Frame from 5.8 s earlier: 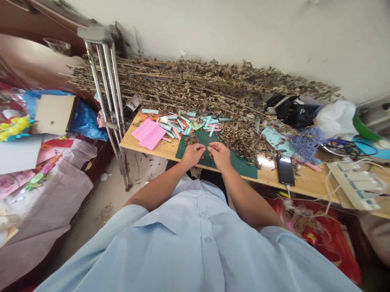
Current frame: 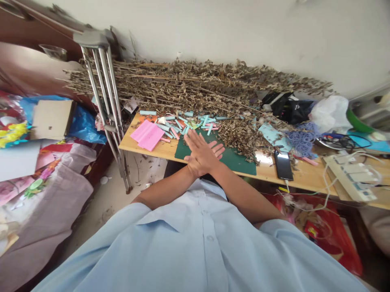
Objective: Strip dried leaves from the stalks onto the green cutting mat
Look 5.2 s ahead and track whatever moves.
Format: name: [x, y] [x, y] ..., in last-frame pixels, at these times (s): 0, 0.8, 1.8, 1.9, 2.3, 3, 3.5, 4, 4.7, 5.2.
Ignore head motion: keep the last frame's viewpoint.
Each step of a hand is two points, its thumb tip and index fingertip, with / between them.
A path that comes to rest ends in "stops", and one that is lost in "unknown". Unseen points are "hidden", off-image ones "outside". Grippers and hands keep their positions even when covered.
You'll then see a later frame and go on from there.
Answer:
small rolled wad of dried leaves: hidden [203, 157] [211, 144] [212, 144] [201, 152] [195, 155] [198, 154] [200, 153] stops
left hand: [198, 145]/[218, 141] [191, 139]/[211, 138] [189, 142]/[189, 145] [189, 142]/[190, 145] [192, 143]/[192, 146] [186, 136]/[199, 140] [188, 140]/[192, 144] [204, 150]/[204, 147] [205, 147]/[203, 145] [203, 150]/[203, 151]
right hand: [185, 158]/[186, 135] [202, 157]/[199, 154] [214, 145]/[213, 143] [214, 145]/[214, 143] [203, 153]/[203, 152] [195, 156]/[194, 156] [206, 149]/[204, 146] [204, 149]/[201, 151] [207, 145]/[207, 147] [207, 146]/[207, 148]

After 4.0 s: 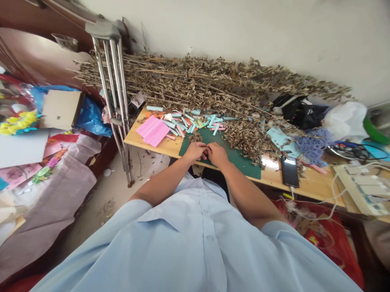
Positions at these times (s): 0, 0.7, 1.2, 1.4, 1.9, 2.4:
left hand: [208, 149]/[209, 146] [210, 146]/[208, 144] [208, 149]/[208, 150] [207, 149]/[207, 148] [198, 136]/[208, 141] [198, 135]/[208, 137]
right hand: [208, 148]/[206, 149] [212, 144]/[211, 146] [212, 145]/[212, 147] [214, 144]/[214, 147] [208, 149]/[206, 149] [210, 148]/[205, 143]

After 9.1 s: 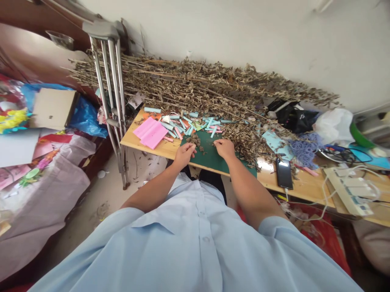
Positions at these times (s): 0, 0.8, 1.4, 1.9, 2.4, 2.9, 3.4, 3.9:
small rolled wad of dried leaves: [213, 142] [205, 154] [193, 154] [198, 153] [202, 152] [203, 152] [203, 152] hidden
left hand: [195, 146]/[196, 148] [195, 146]/[196, 149] [189, 138]/[204, 144] [193, 142]/[195, 146] [203, 149]/[201, 147] [204, 152]/[204, 149] [203, 153]/[205, 152] [204, 151]/[205, 148]
right hand: [215, 143]/[213, 144] [205, 154]/[204, 154] [196, 157]/[191, 156] [209, 148]/[206, 146] [205, 151]/[201, 150] [206, 152]/[202, 144] [205, 152]/[205, 145] [211, 148]/[213, 145]

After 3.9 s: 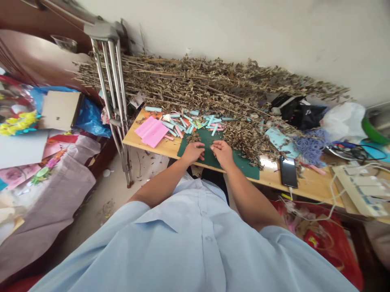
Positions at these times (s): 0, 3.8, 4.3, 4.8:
right hand: [212, 146]/[214, 143] [181, 168]/[180, 144] unknown

